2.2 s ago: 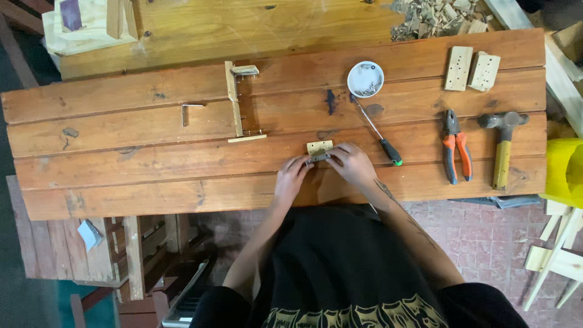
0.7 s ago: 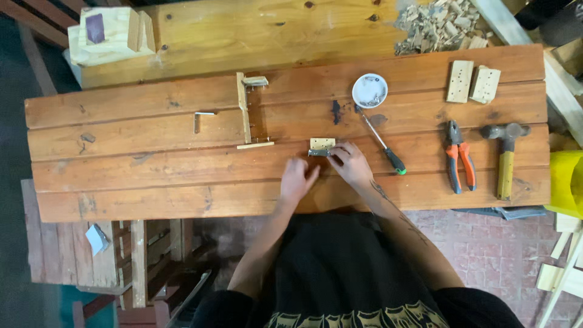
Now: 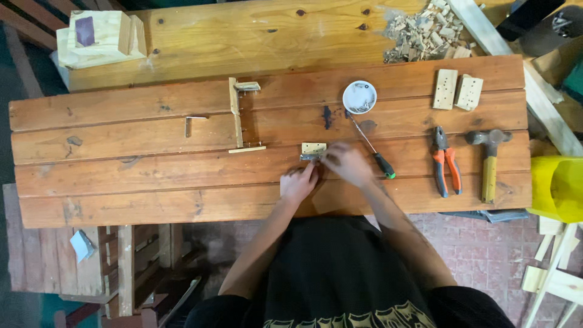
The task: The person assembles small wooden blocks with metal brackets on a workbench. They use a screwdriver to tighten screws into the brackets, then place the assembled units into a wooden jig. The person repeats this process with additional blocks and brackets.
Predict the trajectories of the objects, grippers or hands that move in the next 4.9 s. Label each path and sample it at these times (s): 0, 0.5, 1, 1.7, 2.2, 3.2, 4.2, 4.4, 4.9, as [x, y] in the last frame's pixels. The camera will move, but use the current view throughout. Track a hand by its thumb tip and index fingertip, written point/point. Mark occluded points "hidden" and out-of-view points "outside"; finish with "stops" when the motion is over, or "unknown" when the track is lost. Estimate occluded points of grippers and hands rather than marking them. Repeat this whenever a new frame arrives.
black and green screwdriver: [372, 149] [372, 149] [372, 149] [372, 149] [372, 149] [373, 154] [334, 152] stops
left hand: [314, 170]/[315, 162] [315, 171]/[315, 163] [314, 170]/[316, 162] [317, 172]/[316, 161] [315, 166]/[317, 161] [312, 156]/[313, 154] stops
right hand: [324, 159]/[324, 155] [361, 107]/[363, 108] [360, 103]/[357, 101] [325, 160]/[322, 156] [318, 159]/[320, 159] [377, 171]/[382, 160] [323, 152]/[332, 146] stops

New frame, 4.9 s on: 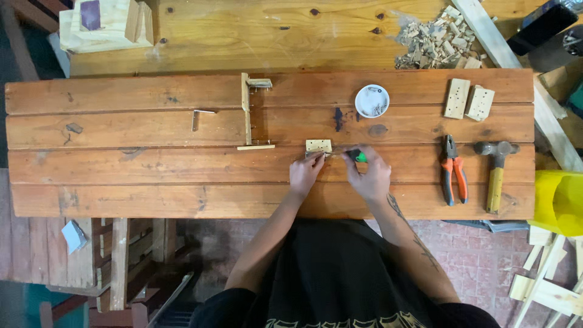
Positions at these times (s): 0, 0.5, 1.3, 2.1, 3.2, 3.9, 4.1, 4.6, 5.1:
black and green screwdriver: [348, 154] [337, 149] [333, 156] [333, 153] [332, 151] [339, 147] [334, 147] [346, 135] [402, 144]
left hand: [323, 157]/[323, 154] [322, 157]/[321, 156] [323, 156]/[319, 160] [322, 158]/[317, 162] [324, 157]/[319, 163] [323, 157]/[316, 165] [321, 158]/[317, 164] [321, 157]/[316, 163] [326, 155]/[322, 156]
right hand: [340, 152]/[348, 151] [341, 152]/[339, 137] [337, 163]/[343, 153] [331, 151]/[341, 136] [339, 157]/[344, 153] [357, 154]/[342, 152] [349, 156]/[342, 161] [349, 153]/[344, 156] [384, 156]/[392, 155]

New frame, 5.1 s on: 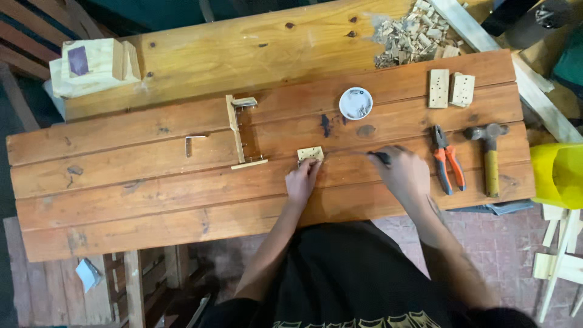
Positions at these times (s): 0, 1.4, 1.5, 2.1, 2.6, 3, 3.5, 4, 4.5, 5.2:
short drilled wooden block: [311, 154] [317, 163] [318, 163] [318, 167] [317, 169] [318, 170] [320, 163] stops
black and green screwdriver: [369, 153] [331, 154] [331, 154] [331, 154] [331, 154] [331, 154] [345, 158] [344, 168] [231, 232] [223, 240]
left hand: [318, 163]/[315, 164] [321, 181]/[301, 154] [321, 182]/[304, 154] [322, 181]/[308, 156] [320, 182]/[304, 153] [309, 168]/[308, 161] [310, 161]/[310, 159] stops
right hand: [372, 157]/[380, 155] [347, 123]/[347, 122] [341, 135]/[340, 132] [316, 163]/[313, 159] [309, 163]/[311, 159] [308, 163]/[311, 160] [363, 169]/[375, 153] [359, 151]/[374, 143] [323, 157]/[331, 146] [322, 157]/[334, 151]

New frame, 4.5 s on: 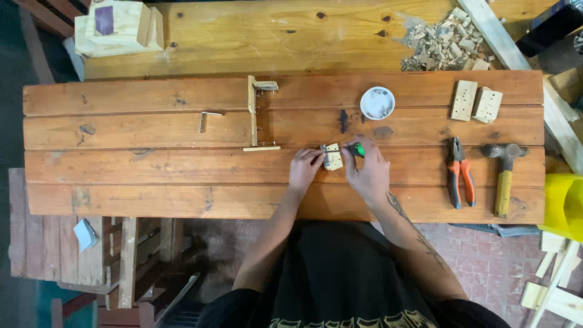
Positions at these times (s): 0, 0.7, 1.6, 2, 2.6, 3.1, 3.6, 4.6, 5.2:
short drilled wooden block: [333, 157] [333, 158] [333, 159] [333, 159] [334, 162] [333, 159] [332, 160] [328, 168] [330, 167]
black and green screwdriver: [347, 149] [338, 155] [336, 154] [334, 152] [324, 154] [337, 144] [332, 141] hidden hidden
right hand: [341, 149]/[352, 139] [340, 149]/[354, 145] [338, 149]/[352, 142] [340, 146]/[348, 139] [318, 144]/[350, 147] [335, 146]/[362, 148] [325, 151]/[349, 150] [339, 149]/[331, 154] [334, 153]/[332, 162]

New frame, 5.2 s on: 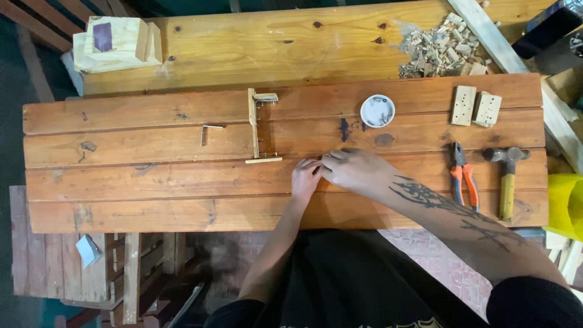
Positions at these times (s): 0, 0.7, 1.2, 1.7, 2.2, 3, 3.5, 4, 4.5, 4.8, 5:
short drilled wooden block: [331, 175] [334, 174] [333, 169] [339, 173] [331, 174] [311, 181] [322, 172] [322, 170] [322, 153] stops
black and green screwdriver: hidden hidden [379, 168] [415, 163] stops
long drilled wooden block: [463, 106] [463, 106] [463, 106] [463, 106] [463, 106] [346, 164] [338, 170] [338, 169] [329, 169] stops
left hand: [323, 164]/[322, 163] [326, 164]/[325, 163] [326, 161]/[327, 158] [335, 165]/[333, 163] [330, 180]/[328, 160] [313, 193]/[310, 171] [325, 186]/[329, 161] [329, 182]/[319, 160] [326, 173]/[318, 172] [333, 177]/[332, 166] [333, 177]/[334, 163]
right hand: [336, 164]/[335, 173] [346, 159]/[344, 165] [393, 174]/[400, 173] [408, 176]/[419, 179] [439, 121]/[459, 117] [356, 181]/[362, 167] [346, 167]/[344, 160] [346, 165]/[347, 161] [340, 170]/[344, 171] [340, 171]/[340, 166] [342, 171]/[342, 167]

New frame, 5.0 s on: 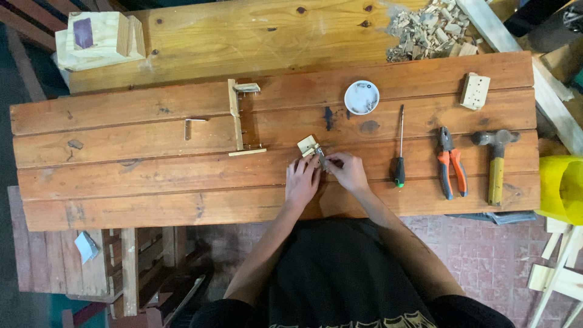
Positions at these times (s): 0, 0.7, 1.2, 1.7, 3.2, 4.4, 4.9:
right hand: [329, 163]/[328, 158] [327, 162]/[327, 159] [327, 161]/[327, 159] [341, 141]/[341, 138] [330, 164]/[329, 162] stops

